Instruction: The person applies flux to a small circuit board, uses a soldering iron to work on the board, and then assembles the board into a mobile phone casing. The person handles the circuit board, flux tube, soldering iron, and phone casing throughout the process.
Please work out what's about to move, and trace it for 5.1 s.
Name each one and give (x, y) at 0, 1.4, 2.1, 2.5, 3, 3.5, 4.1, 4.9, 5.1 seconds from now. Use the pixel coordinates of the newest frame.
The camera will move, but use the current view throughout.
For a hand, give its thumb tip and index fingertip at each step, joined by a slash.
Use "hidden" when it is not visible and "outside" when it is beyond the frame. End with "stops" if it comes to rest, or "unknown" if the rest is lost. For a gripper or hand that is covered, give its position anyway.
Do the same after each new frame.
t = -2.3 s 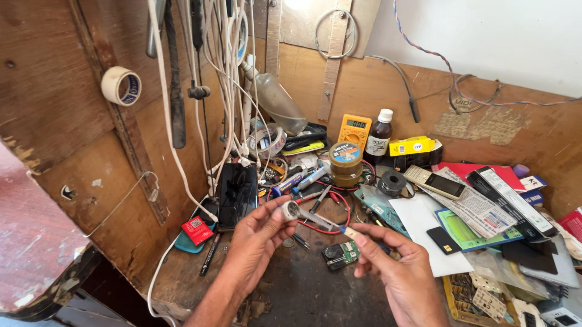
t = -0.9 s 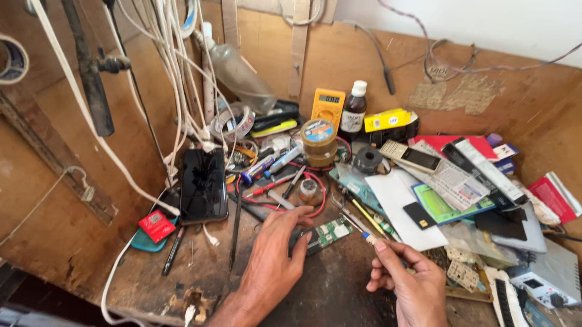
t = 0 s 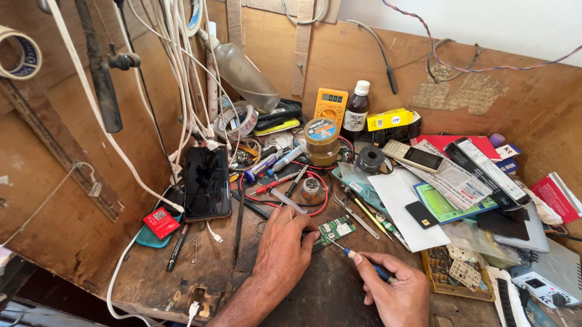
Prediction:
blue-handled screwdriver: (361, 260) (360, 262) (365, 260) (362, 259) (359, 262) (359, 263) (355, 267) (377, 261) (389, 257)
left hand: (315, 235)/(311, 230) (312, 235)/(308, 230) (313, 236)/(309, 230) (313, 236)/(309, 232) (312, 236)/(308, 231) (311, 236)/(308, 231) (312, 236)/(308, 228) (306, 246)/(312, 209) (306, 242)/(308, 208)
right hand: (357, 256)/(357, 258) (354, 263)/(360, 251) (359, 259)/(359, 251) (358, 251)/(358, 255) (351, 260)/(356, 251) (350, 263)/(355, 249) (348, 273)/(349, 257) (372, 268)/(373, 251) (385, 262)/(386, 248)

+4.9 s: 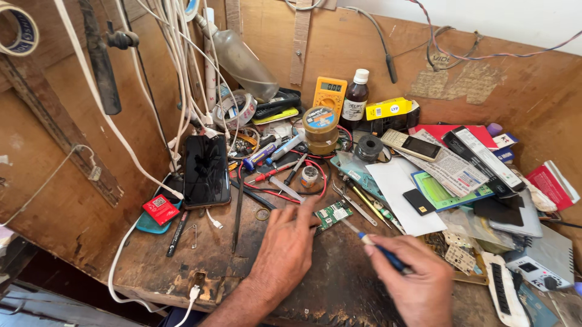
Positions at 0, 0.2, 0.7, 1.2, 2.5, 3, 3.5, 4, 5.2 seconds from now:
blue-handled screwdriver: (376, 247) (388, 243) (387, 215) (362, 154) (375, 168) stops
small green circuit board: (329, 215) (329, 216) (325, 216) (325, 216) (325, 216) (329, 207) (323, 199) (317, 203) (317, 203)
purple-handled soldering iron: hidden outside outside outside outside outside outside outside (407, 204)
left hand: (307, 231)/(313, 195) (307, 228)/(309, 195) (316, 238)/(303, 197) (306, 194)/(297, 168) (279, 170)/(278, 163) (322, 218)/(315, 193) (323, 212)/(311, 182) (327, 210)/(321, 191) (403, 229)/(406, 219)
right hand: (371, 252)/(372, 236) (384, 247)/(385, 233) (393, 223)/(388, 214) (361, 160)/(370, 157) (364, 205)/(370, 203) (387, 190)/(392, 187) outside outside (423, 213)/(418, 200)

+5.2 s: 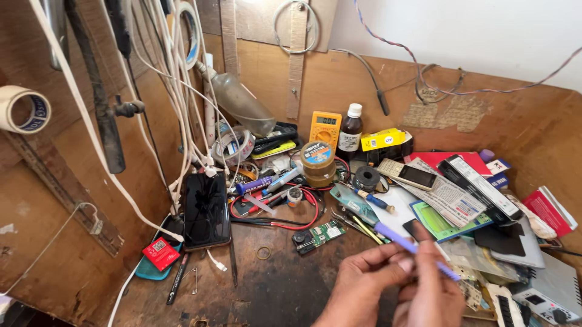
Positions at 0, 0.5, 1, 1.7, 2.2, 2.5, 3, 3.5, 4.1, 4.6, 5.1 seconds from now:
purple-handled soldering iron: (407, 245) (383, 262) (377, 261) (372, 265) (367, 265) stops
left hand: (406, 265)/(409, 254) (304, 234)/(299, 225) (306, 238)/(299, 229) (311, 236)/(307, 230) stops
right hand: (426, 246)/(420, 231) (378, 251)/(374, 244) (358, 254)/(357, 247) (352, 258)/(353, 251) (349, 260)/(349, 252) stops

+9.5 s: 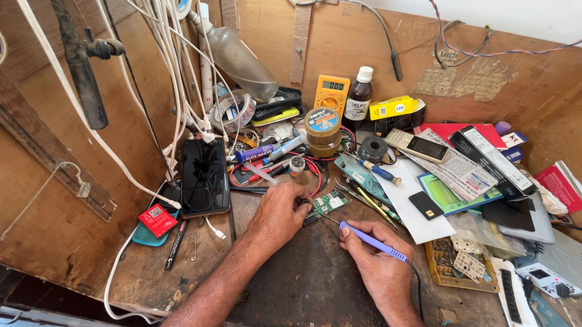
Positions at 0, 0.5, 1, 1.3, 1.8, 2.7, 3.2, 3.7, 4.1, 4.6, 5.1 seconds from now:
purple-handled soldering iron: (367, 239) (368, 239) (367, 238) (367, 237) (366, 237) (365, 237) (368, 237) (371, 238) (372, 239) (377, 237) (436, 229)
left hand: (309, 206)/(309, 203) (309, 206)/(309, 203) (309, 206)/(309, 203) (309, 205)/(309, 203) (309, 205)/(309, 202) (308, 206)/(308, 203) (308, 206)/(308, 204) (309, 206)/(307, 202) (306, 204)/(305, 201) (304, 202)/(304, 196) (300, 196)/(302, 185)
right hand: (346, 232)/(347, 224) (346, 231)/(348, 223) (346, 232)/(347, 223) (345, 232)/(347, 223) (345, 231)/(347, 223) (345, 231)/(347, 223) (347, 231)/(349, 222) (349, 230)/(351, 222) (351, 229)/(351, 221) (357, 225)/(360, 218) (413, 213)/(415, 208)

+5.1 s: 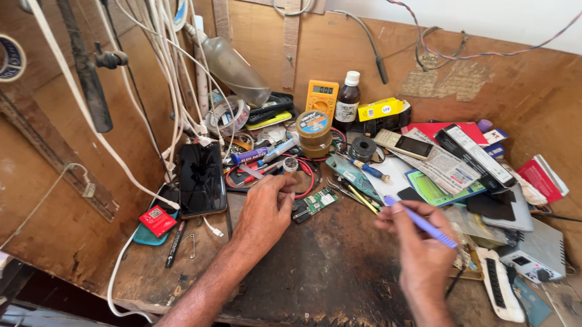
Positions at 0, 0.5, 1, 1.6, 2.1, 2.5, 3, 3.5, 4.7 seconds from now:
small green circuit board: (316, 204) (319, 198) (322, 199) (319, 197) (320, 199) (323, 199) (319, 212) (326, 213) (320, 218)
purple-handled soldering iron: (416, 218) (522, 247) (526, 258) outside outside outside outside outside hidden
left hand: (291, 194)/(293, 184) (315, 198)/(317, 185) (324, 209)/(311, 188) (321, 207)/(310, 183) (323, 210)/(312, 188) (327, 211)/(315, 188) (321, 206)/(313, 199) (326, 211)/(317, 203) (295, 196)/(304, 206)
right hand: (398, 207)/(400, 201) (501, 228)/(500, 224) (507, 238)/(505, 238) outside outside outside (576, 288)/(559, 298) (443, 254)/(434, 258) (335, 220)/(335, 220)

